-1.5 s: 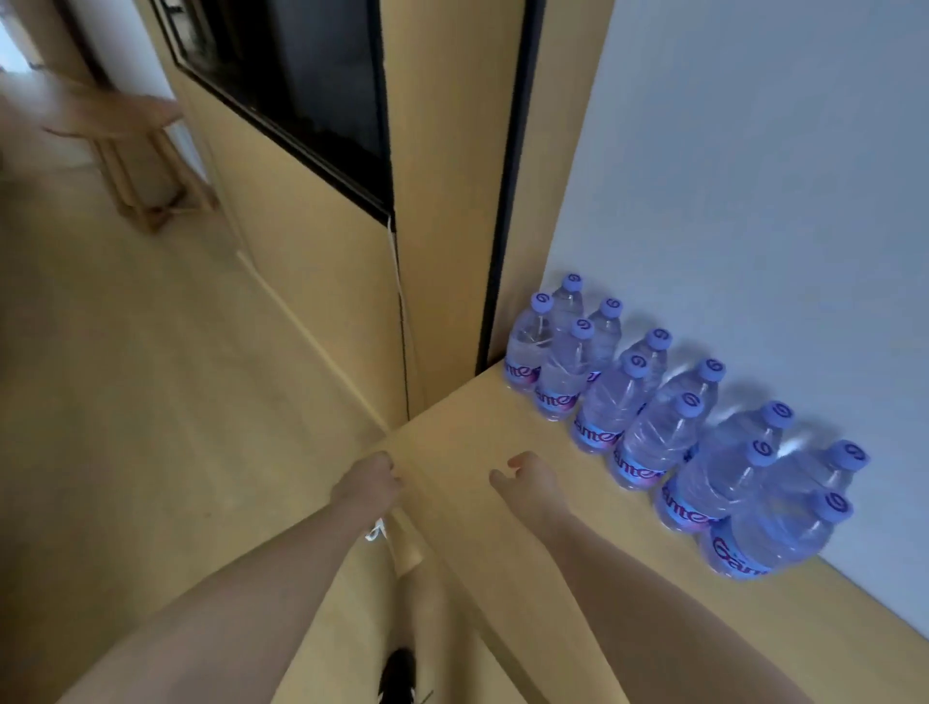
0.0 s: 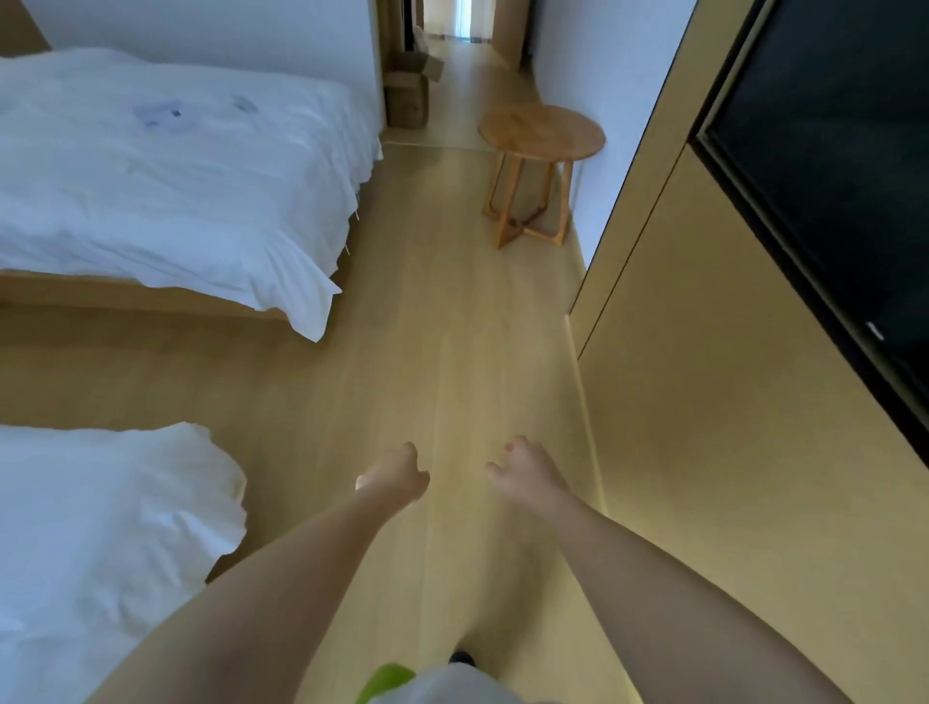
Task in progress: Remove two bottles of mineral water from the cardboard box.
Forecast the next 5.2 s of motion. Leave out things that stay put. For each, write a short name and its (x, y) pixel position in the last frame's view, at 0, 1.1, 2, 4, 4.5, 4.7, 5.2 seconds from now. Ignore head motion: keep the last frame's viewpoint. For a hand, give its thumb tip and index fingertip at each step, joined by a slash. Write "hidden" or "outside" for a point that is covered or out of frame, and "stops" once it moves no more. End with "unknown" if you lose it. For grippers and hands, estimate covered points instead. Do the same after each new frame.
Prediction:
left hand: (418, 470)/(409, 456) (447, 160)/(436, 161) (425, 73)/(423, 76) (434, 0)/(430, 4) (418, 2)/(412, 7) (415, 4)/(408, 9) (415, 17)/(412, 23)
right hand: (487, 464)/(507, 449) (466, 159)/(477, 160) (447, 68)/(456, 72) outside/(450, 0) outside outside/(420, 1) (421, 13)/(418, 18)

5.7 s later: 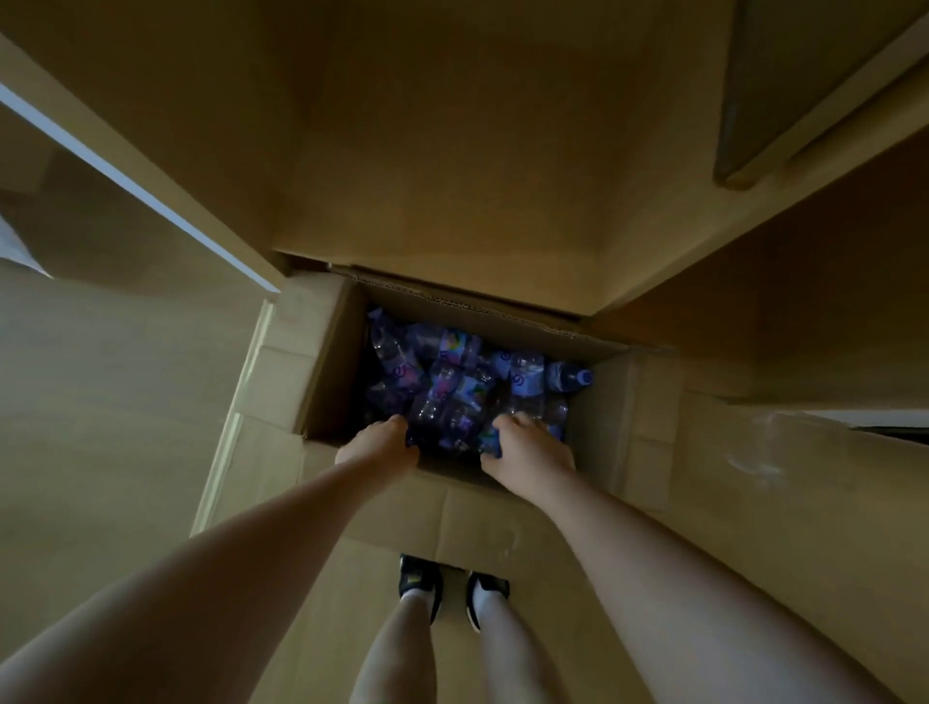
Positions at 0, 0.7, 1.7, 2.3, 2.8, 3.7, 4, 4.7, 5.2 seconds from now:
clear water bottle with blue cap: (470, 395) (467, 399) (464, 401) (409, 389) (396, 374) (415, 375) (414, 384) (412, 381) (349, 409)
clear water bottle with blue cap: hidden hidden hidden hidden hidden hidden hidden (495, 406) (474, 399)
left hand: (412, 443)/(404, 425) (437, 396)/(436, 402) (468, 415)/(467, 385) (430, 393)/(401, 367) (417, 379)/(386, 355) (433, 384)/(406, 353) (430, 393)/(405, 363) (435, 388)/(403, 364) (380, 413)/(331, 390)
right hand: (480, 450)/(494, 422) (472, 412)/(456, 388) (463, 379)/(463, 386) (469, 396)/(468, 406) (428, 380)/(441, 379) (474, 424)/(470, 388) (478, 425)/(464, 395) (467, 412)/(490, 399) (439, 400)/(484, 386)

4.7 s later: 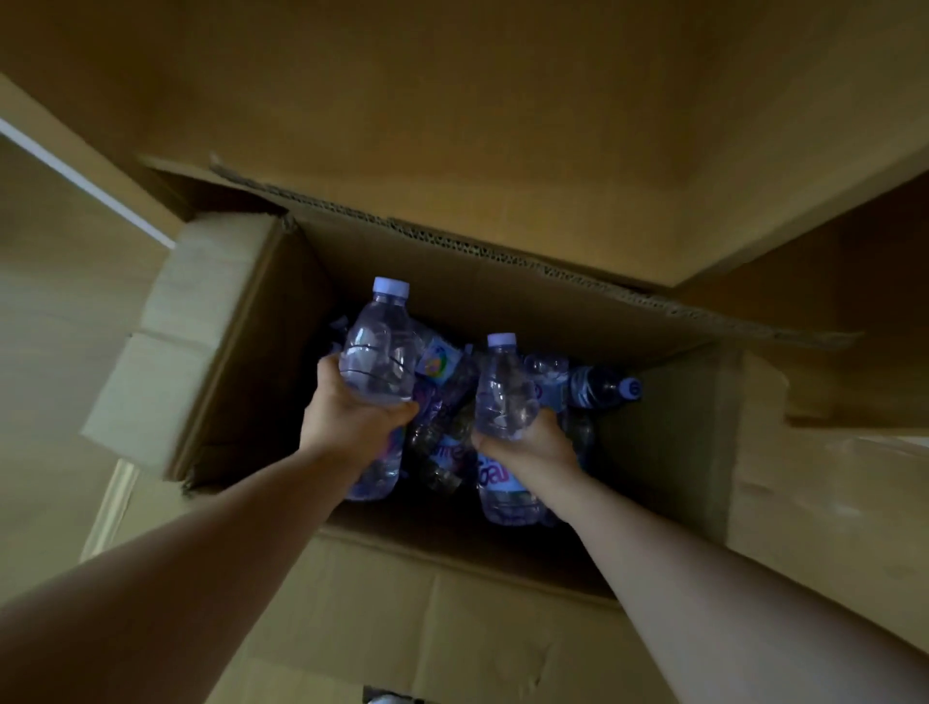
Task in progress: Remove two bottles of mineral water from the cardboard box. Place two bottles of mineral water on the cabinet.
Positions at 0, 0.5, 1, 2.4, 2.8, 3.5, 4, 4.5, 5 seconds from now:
clear water bottle with blue cap: (377, 389) (202, 453) hidden hidden hidden hidden hidden hidden hidden
left hand: (415, 401)/(364, 361) (281, 460)/(161, 405) unknown
right hand: (466, 438)/(500, 418) (420, 431)/(513, 400) unknown

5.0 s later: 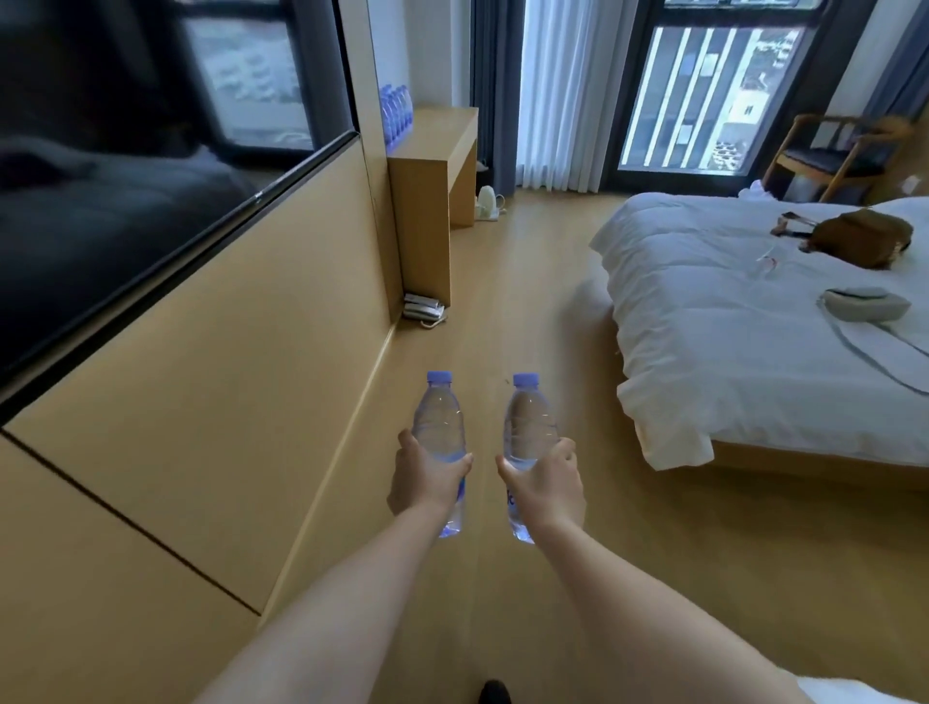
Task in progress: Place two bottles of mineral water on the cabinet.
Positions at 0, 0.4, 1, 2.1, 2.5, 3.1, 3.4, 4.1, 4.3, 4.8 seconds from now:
clear water bottle with blue cap: (440, 453) (471, 301) (494, 194) (492, 121) (481, 103) (467, 96) (457, 95) (434, 91) (428, 90) (416, 87)
clear water bottle with blue cap: (528, 456) (532, 308) (539, 200) (518, 126) (504, 110) (482, 97) (467, 99) (438, 95) (431, 93) (419, 92)
left hand: (472, 451)/(417, 438) (490, 313)/(447, 308) (506, 212)/(480, 208) (499, 135)/(482, 136) (487, 117)/(471, 118) (470, 107)/(454, 110) (457, 101)/(446, 111) (432, 100)/(424, 104) (427, 100)/(419, 104) (415, 101)/(407, 96)
right hand: (499, 453)/(547, 453) (509, 311)/(545, 317) (523, 203)/(551, 210) (509, 132)/(525, 134) (497, 116)/(510, 118) (475, 105)/(482, 106) (460, 106)/(466, 108) (434, 101)/(434, 103) (430, 101)/(426, 102) unknown

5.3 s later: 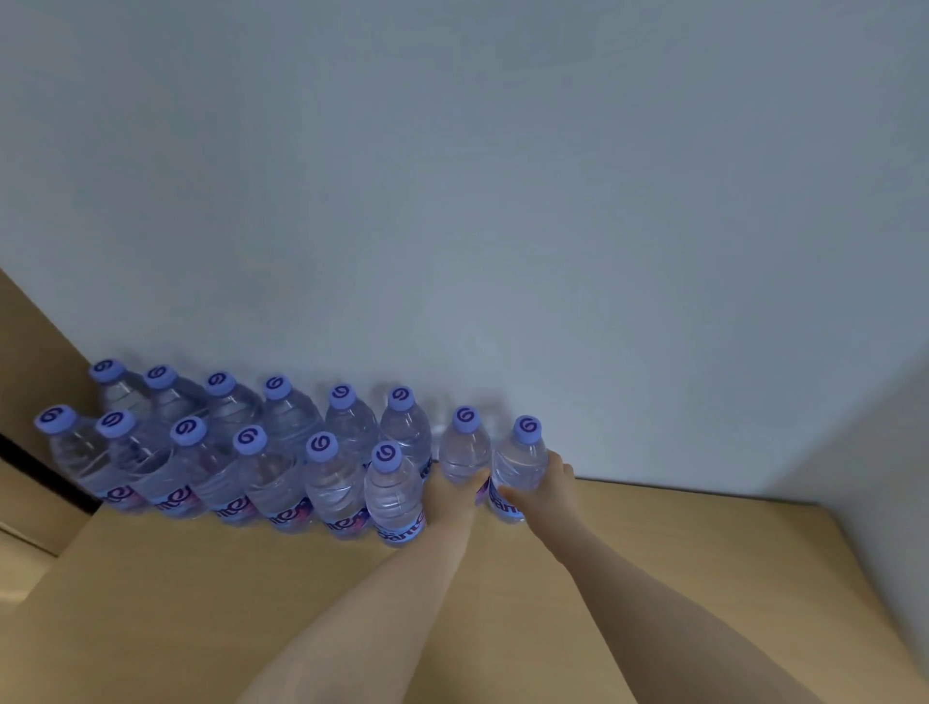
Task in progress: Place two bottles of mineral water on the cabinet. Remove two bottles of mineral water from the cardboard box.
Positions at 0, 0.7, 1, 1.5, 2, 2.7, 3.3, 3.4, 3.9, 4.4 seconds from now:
left hand: (487, 470)/(470, 464) (474, 467)/(455, 474) (476, 518)/(485, 518) (201, 652)/(218, 631) outside outside outside outside outside outside
right hand: (501, 488)/(527, 460) (499, 477)/(515, 469) (506, 526)/(514, 513) (270, 621)/(288, 608) outside outside outside outside outside outside

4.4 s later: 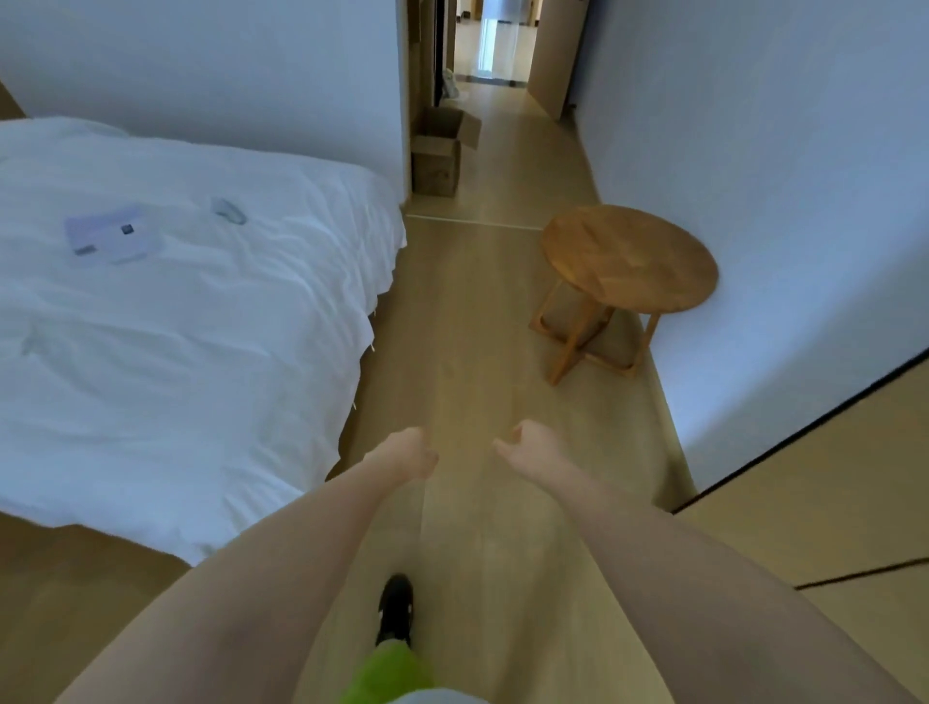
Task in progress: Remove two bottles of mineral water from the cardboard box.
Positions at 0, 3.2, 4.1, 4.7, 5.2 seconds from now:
left hand: (426, 449)/(417, 450) (484, 49)/(481, 55) (447, 60)/(450, 61) (449, 93)/(447, 99) (437, 145)/(439, 150)
right hand: (493, 440)/(516, 439) (503, 51)/(509, 57) (455, 49)/(456, 52) (448, 86)/(447, 90) (433, 146)/(427, 148)

